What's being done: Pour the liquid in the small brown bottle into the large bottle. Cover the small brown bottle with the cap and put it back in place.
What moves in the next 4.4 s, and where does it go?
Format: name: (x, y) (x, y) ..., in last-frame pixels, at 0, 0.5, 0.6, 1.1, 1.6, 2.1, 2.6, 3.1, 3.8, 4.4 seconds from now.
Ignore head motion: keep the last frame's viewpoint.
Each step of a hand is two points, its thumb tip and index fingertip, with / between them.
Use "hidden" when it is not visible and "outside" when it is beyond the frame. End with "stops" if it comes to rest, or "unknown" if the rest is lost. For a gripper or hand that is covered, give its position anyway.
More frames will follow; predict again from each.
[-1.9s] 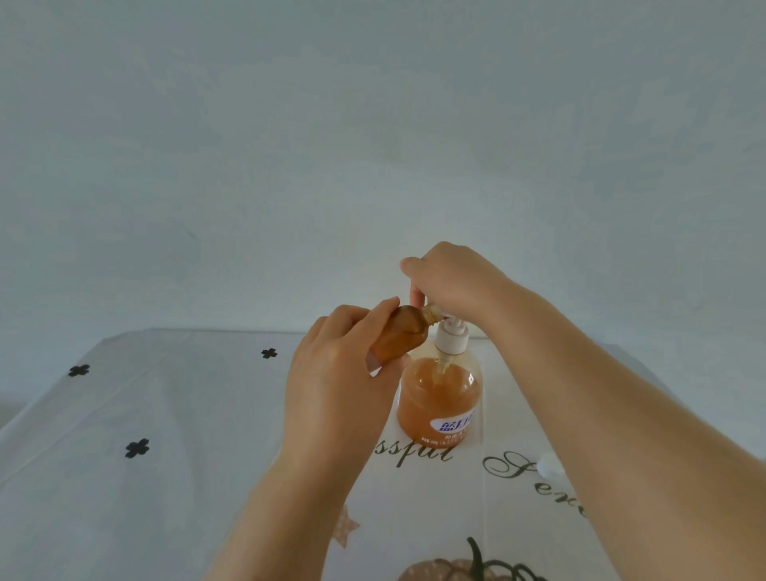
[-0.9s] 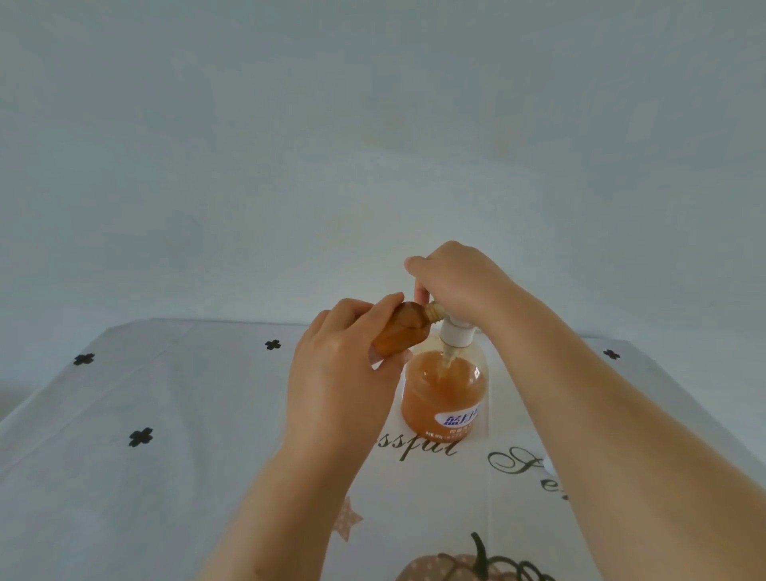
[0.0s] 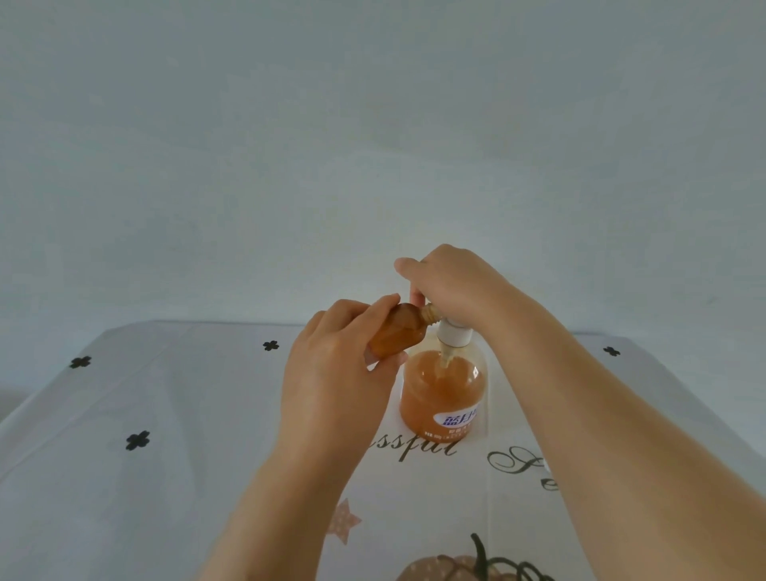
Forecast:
small brown bottle: (396, 333) (398, 329) (398, 329) (395, 332) (397, 329) (391, 330) (395, 338) (506, 509) (509, 513) (494, 511)
white bottle cap: (558, 463) (558, 463) (558, 463) (558, 463) (558, 463) (558, 463) (558, 463) (556, 443) (553, 409) (502, 439)
left hand: (400, 350)/(396, 295) (408, 350)/(398, 291) (408, 350)/(399, 291) (398, 353)/(396, 304) (411, 347)/(401, 295) (405, 343)/(401, 307) (417, 344)/(393, 308) (512, 468)/(486, 418) (508, 495)/(482, 435) (504, 496)/(478, 435)
right hand: (404, 258)/(413, 297) (403, 245)/(420, 292) (402, 245)/(420, 292) (402, 250)/(416, 300) (425, 258)/(417, 262) (439, 219)/(424, 269) (503, 241)/(490, 252) (555, 407)/(539, 394) (547, 404)/(537, 387) (483, 429)/(488, 418)

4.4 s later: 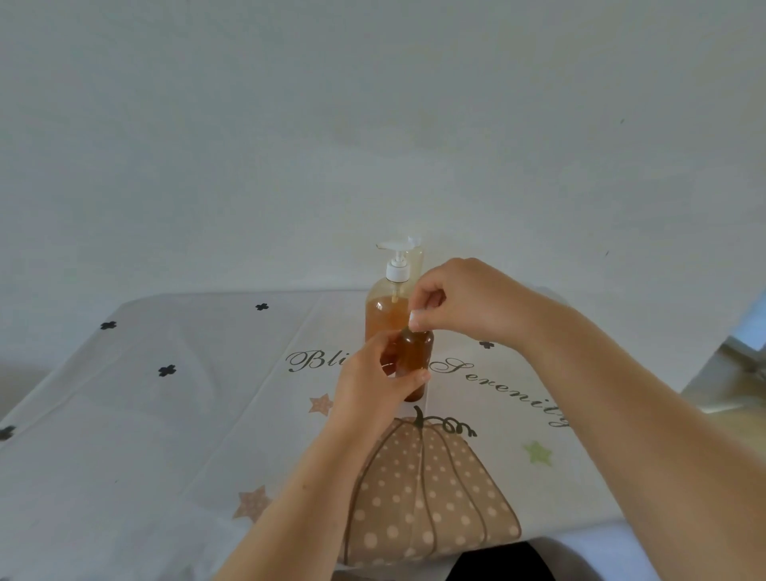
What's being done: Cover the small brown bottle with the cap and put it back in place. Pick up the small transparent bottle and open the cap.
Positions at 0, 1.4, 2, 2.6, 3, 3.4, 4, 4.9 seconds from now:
small brown bottle: (413, 361) (413, 360) (296, 299) (270, 274) stops
small transparent bottle: (414, 264) (414, 264) (414, 264) (414, 264) (414, 264) (414, 264) (414, 264) (395, 224)
white bottle cap: (418, 321) (418, 316) (295, 259) (268, 242) stops
white bottle cap: (414, 241) (414, 241) (414, 241) (414, 241) (414, 241) (414, 241) (414, 241) (400, 189)
left hand: (430, 371)/(412, 336) (429, 367)/(407, 334) (305, 302)/(294, 277) (275, 275)/(263, 258) (270, 275)/(249, 254) (271, 228)/(265, 225) (356, 205)/(359, 215) (390, 222)/(389, 205)
right hand: (409, 320)/(414, 316) (397, 317)/(417, 319) (330, 305)/(312, 297) (287, 288)/(286, 274) (288, 287)/(289, 268) (307, 235)/(295, 221) (424, 215)/(419, 201) (413, 211)/(405, 207)

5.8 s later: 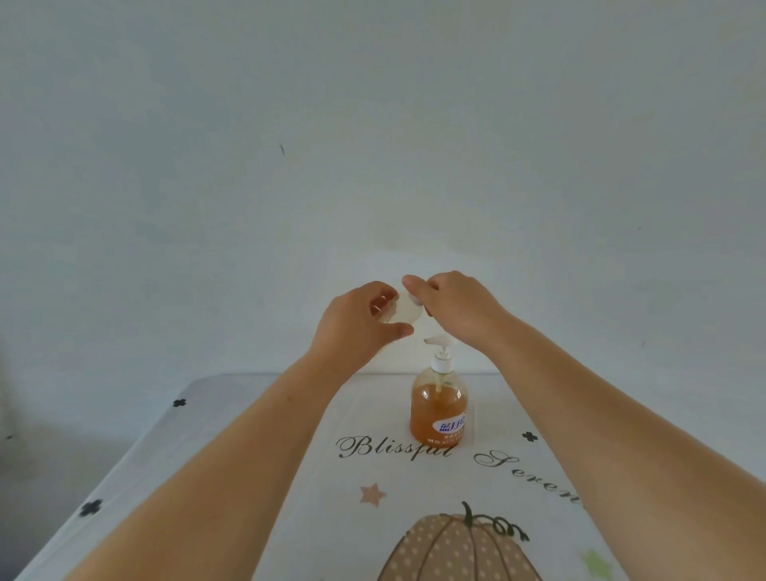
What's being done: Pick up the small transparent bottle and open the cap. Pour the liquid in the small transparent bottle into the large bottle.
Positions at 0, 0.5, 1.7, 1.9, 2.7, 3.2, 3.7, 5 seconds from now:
small transparent bottle: (397, 311) (388, 326) (372, 380) (377, 392) (377, 388) (374, 352) stops
white bottle cap: (415, 298) (414, 315) (477, 419) (479, 431) stops
large pump bottle of orange liquid: (439, 409) (439, 409) (439, 409) (439, 409) (413, 395) stops
left hand: (412, 327)/(395, 297) (396, 342)/(387, 313) (384, 364)/(381, 364) (388, 376)/(387, 378) (385, 372)/(386, 375) (387, 355)/(379, 338) (392, 358)/(383, 328) (392, 359)/(382, 328)
right hand: (404, 273)/(423, 308) (405, 306)/(414, 319) (478, 415)/(473, 407) (478, 436)/(472, 421) (421, 411)/(437, 373) (421, 310)/(414, 316) (401, 299)/(407, 311) (397, 301)/(396, 319)

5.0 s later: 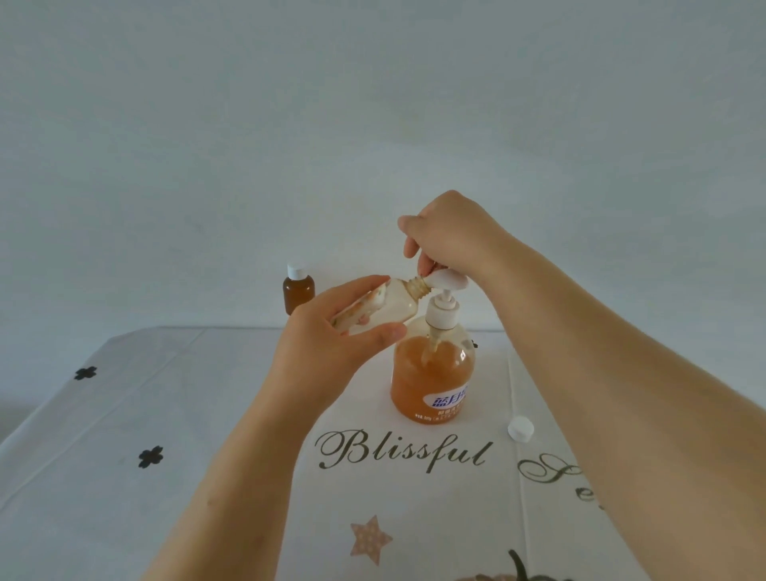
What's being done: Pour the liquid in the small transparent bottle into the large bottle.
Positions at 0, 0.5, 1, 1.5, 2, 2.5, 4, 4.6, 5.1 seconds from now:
left hand: (404, 326)/(388, 273) (401, 330)/(388, 280) (403, 324)/(389, 272) (403, 328)/(388, 291) (400, 330)/(381, 283) (399, 318)/(383, 266) (367, 333)/(359, 300) (377, 322)/(362, 285) (377, 326)/(362, 294)
right hand: (411, 228)/(408, 256) (412, 264)/(407, 278) (411, 251)/(409, 266) (412, 261)/(413, 279) (406, 250)/(408, 270) (414, 256)/(409, 280) (407, 252)/(406, 281) (418, 232)/(409, 253) (403, 233)/(403, 283)

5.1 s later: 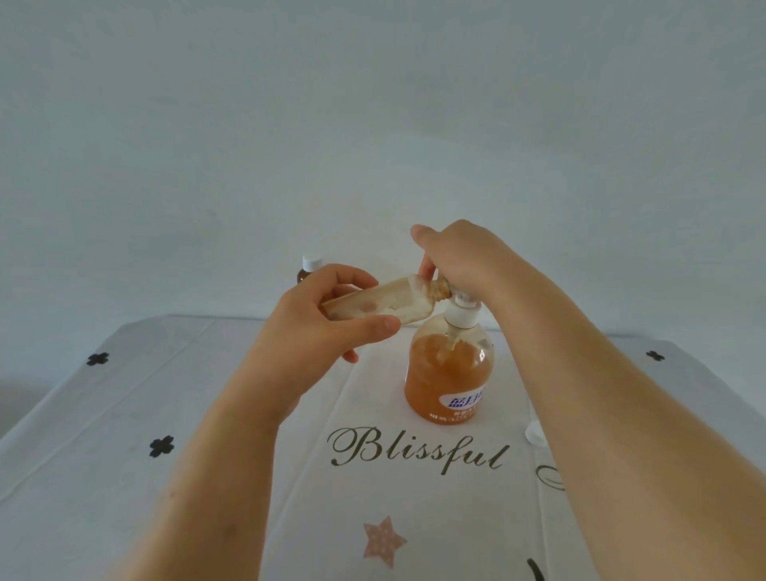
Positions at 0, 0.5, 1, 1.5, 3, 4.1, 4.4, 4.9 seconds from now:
left hand: (394, 323)/(379, 290) (393, 320)/(380, 294) (398, 317)/(385, 293) (397, 323)/(384, 304) (406, 317)/(386, 302) (400, 315)/(387, 295) (401, 321)/(387, 299) (398, 324)/(383, 302)
right hand: (422, 227)/(420, 279) (422, 231)/(423, 276) (421, 225)/(424, 277) (419, 239)/(421, 289) (437, 237)/(427, 268) (409, 230)/(423, 276) (410, 228)/(418, 284) (414, 236)/(416, 285)

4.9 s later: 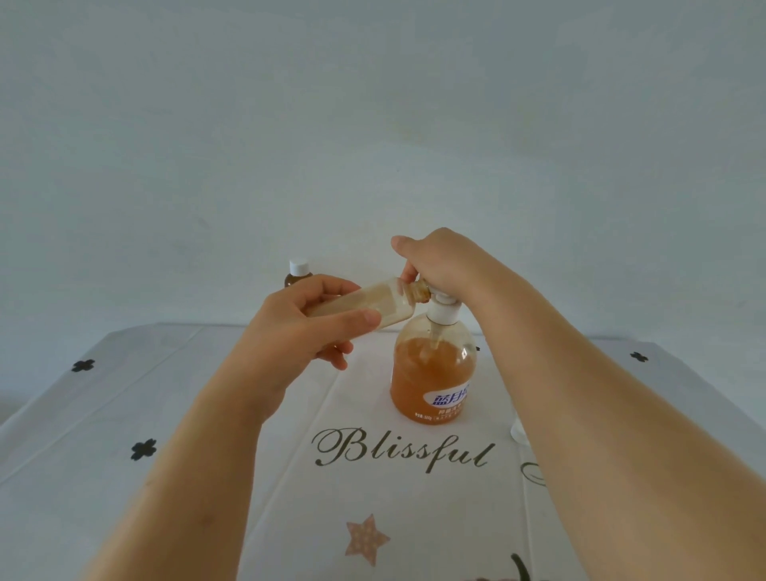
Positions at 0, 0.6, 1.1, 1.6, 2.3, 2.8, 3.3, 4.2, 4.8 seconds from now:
right hand: (398, 239)/(401, 287) (395, 235)/(406, 275) (405, 254)/(402, 291) (394, 240)/(409, 275) (402, 246)/(403, 286) (392, 238)/(406, 277) (394, 261)/(402, 287) (404, 256)/(403, 282) (401, 249)/(404, 283)

